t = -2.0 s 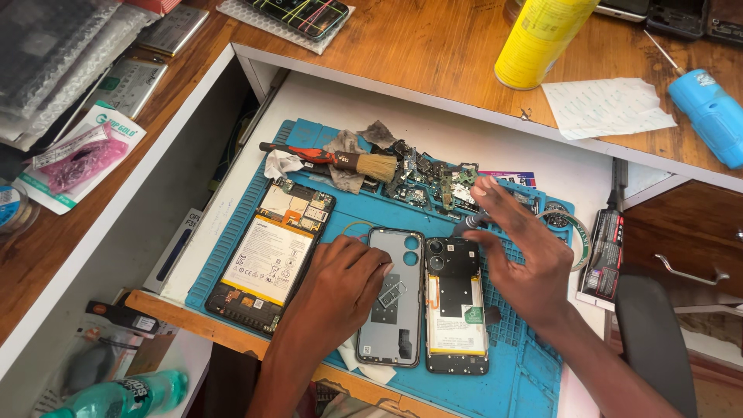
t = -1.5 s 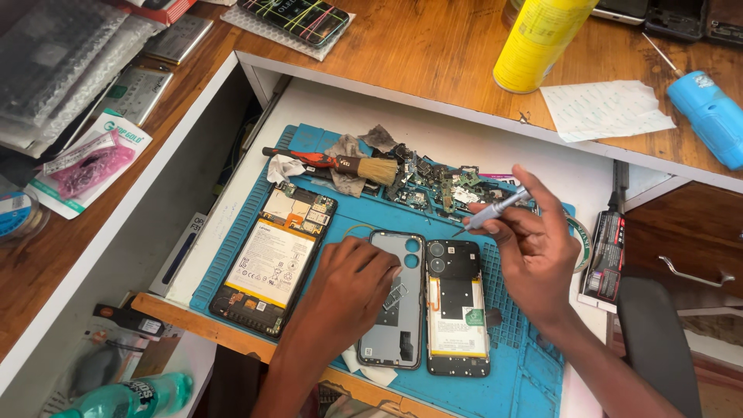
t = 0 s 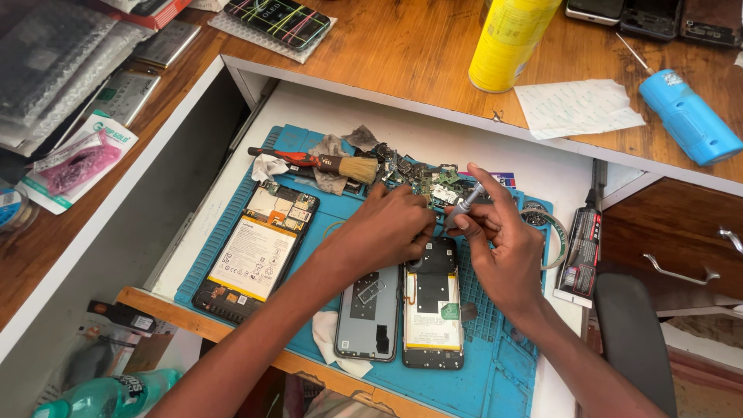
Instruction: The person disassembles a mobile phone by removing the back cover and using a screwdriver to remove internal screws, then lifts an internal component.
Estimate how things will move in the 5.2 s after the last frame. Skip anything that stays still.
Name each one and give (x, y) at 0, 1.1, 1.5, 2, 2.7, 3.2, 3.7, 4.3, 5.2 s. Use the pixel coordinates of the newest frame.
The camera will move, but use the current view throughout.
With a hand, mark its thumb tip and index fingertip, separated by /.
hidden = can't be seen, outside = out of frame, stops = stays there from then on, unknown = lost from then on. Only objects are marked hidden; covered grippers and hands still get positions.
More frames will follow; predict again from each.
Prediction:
grey precision screwdriver: (464, 206) (456, 210) (483, 293) (485, 322) (472, 334) (469, 340) (475, 343) (477, 342) (491, 332)
left hand: (418, 241)/(415, 239) (373, 275)/(369, 263) (363, 266)/(365, 257) (365, 264)/(364, 257) (375, 275)/(374, 266) (376, 271)/(373, 262) (372, 265)/(369, 257) (439, 357)/(432, 345) (458, 366)/(441, 346)
right hand: (460, 219)/(474, 166) (456, 216)/(467, 160) (483, 304)/(496, 245) (507, 335)/(495, 285) (476, 349)/(464, 320) (477, 354)/(468, 334) (514, 338)/(482, 325) (518, 335)/(485, 315) (496, 339)/(506, 294)

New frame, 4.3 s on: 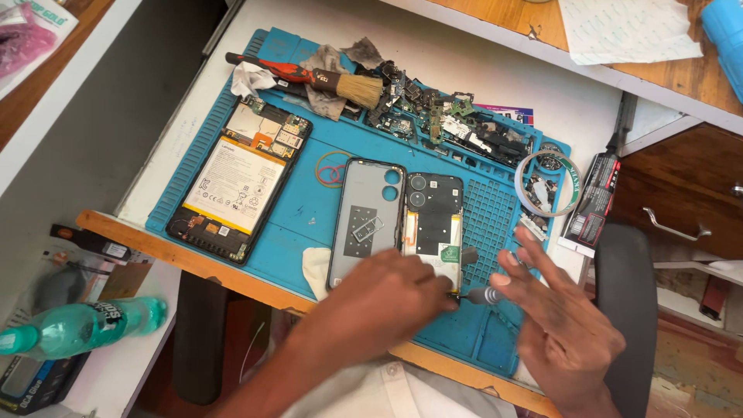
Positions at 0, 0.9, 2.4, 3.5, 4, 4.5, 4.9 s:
grey precision screwdriver: (484, 296) (500, 286) (467, 305) (473, 309) (477, 308) (495, 300) (473, 297)
left hand: (440, 310)/(433, 297) (459, 319)/(443, 299) (365, 220)/(358, 215) (370, 227)/(366, 220) (448, 324)/(432, 305) (441, 316)/(434, 307) (378, 256)/(377, 248)
right hand: (527, 291)/(498, 268) (503, 294)/(522, 247) (467, 319)/(474, 293) (508, 302)/(484, 288) (503, 305)/(489, 282) (497, 307)/(515, 266) (475, 309)/(489, 262)

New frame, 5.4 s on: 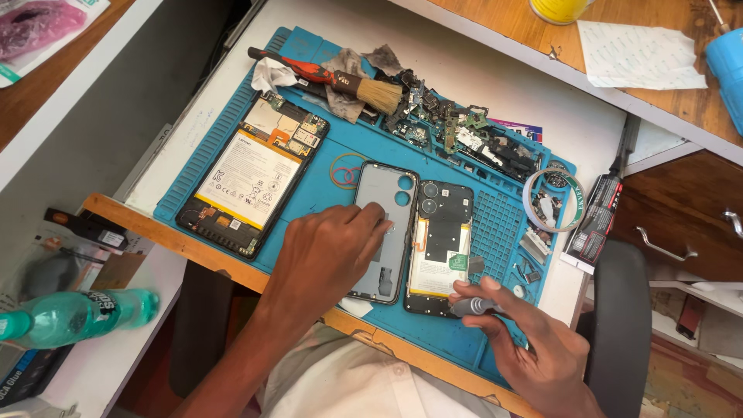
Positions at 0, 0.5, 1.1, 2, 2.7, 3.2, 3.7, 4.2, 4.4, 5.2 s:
grey precision screwdriver: (471, 307) (461, 310) (466, 317) (465, 322) (489, 323) (482, 302) (471, 302) (459, 305) (460, 304) (466, 308)
left hand: (386, 227)/(370, 226) (384, 223)/(372, 221) (382, 221)/(374, 220) (439, 324)/(433, 309) (433, 318)/(436, 312) (388, 240)/(389, 229) (384, 229)/(381, 219) (380, 216)/(373, 212) (383, 221)/(378, 217) (458, 330)/(465, 305)
right hand: (484, 317)/(487, 273) (452, 343)/(470, 299) (492, 318)/(481, 301) (500, 322)/(482, 314) (503, 328)/(518, 298) (488, 312)/(503, 272) (491, 306)/(491, 275) (482, 308)/(462, 302) (475, 315)/(470, 294) (467, 311)/(473, 283)

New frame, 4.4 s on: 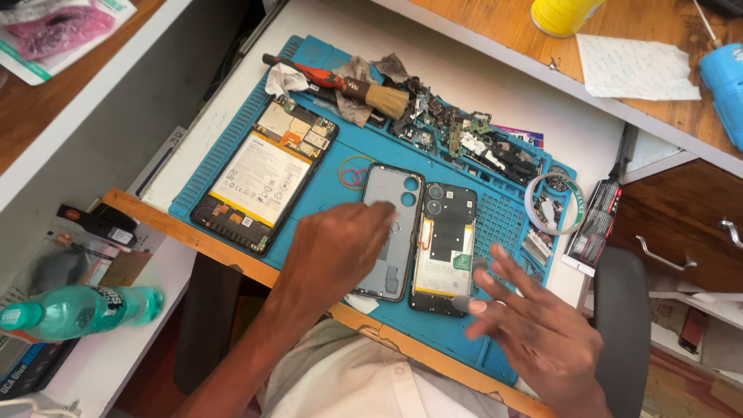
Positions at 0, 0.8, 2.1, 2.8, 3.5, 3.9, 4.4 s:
grey precision screwdriver: (466, 304) (472, 307) (469, 312) (477, 309) (493, 300) stops
left hand: (391, 221)/(387, 217) (463, 330)/(470, 305) (446, 315)/(447, 298) (448, 315)/(452, 307) (450, 314)/(453, 307) (441, 315)/(446, 303) (444, 320)/(449, 307)
right hand: (479, 316)/(475, 294) (472, 311)/(479, 283) (475, 315)/(484, 288) (524, 304)/(498, 280) (506, 305)/(518, 267) (501, 305)/(511, 264) (502, 306)/(509, 265)

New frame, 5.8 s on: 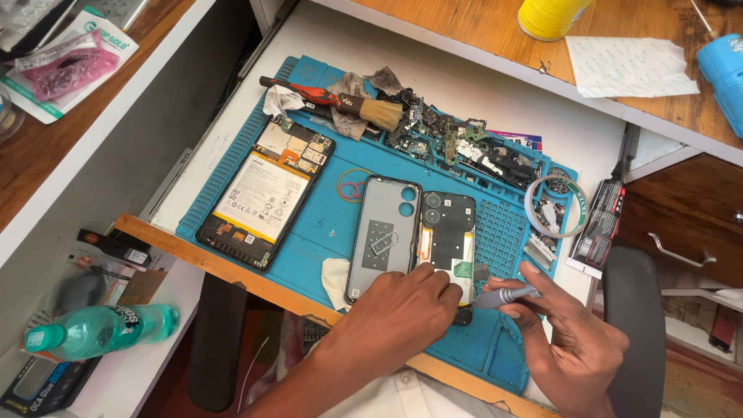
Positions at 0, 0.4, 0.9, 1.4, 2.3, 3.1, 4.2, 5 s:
grey precision screwdriver: (502, 297) (489, 304) (479, 309) (485, 309) (485, 308) (475, 308) (446, 315) (445, 315)
left hand: (431, 314)/(438, 302) (431, 313)/(436, 298) (417, 319)/(434, 297) (417, 318)/(439, 301) (415, 313)/(434, 298) (381, 242)/(379, 226) (388, 239)/(386, 228) (421, 326)/(425, 312)
right hand: (512, 301)/(527, 264) (499, 306)/(506, 271) (514, 311)/(490, 280) (507, 310)/(504, 275) (515, 310)/(501, 278) (500, 314)/(489, 279) (445, 355)/(447, 313) (469, 320)/(452, 313)

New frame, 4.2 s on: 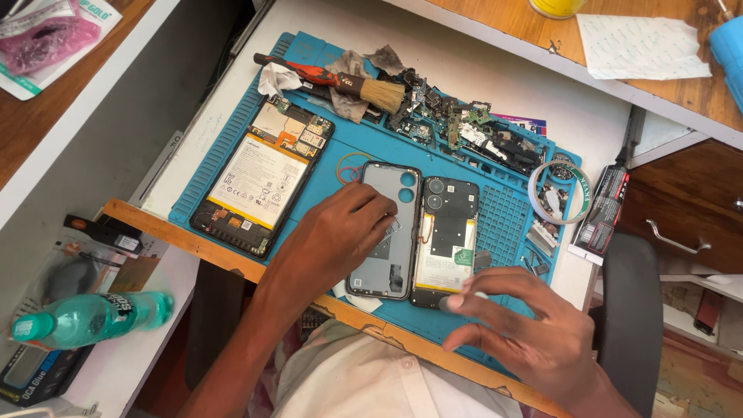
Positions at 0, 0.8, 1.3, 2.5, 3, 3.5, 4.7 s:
grey precision screwdriver: (452, 303) (450, 303) (457, 302) (481, 289) (460, 271) (460, 280) (451, 292)
left hand: (391, 225)/(388, 213) (425, 314)/(428, 300) (431, 320)/(430, 299) (416, 302)/(424, 293) (398, 254)/(383, 243) (399, 249)/(386, 243) (404, 258)/(390, 252)
right hand: (450, 344)/(453, 302) (474, 308)/(458, 301) (486, 291)/(466, 281) (485, 301)/(508, 254) (459, 287)/(470, 234) (476, 286)/(473, 246) (454, 312)/(454, 288)

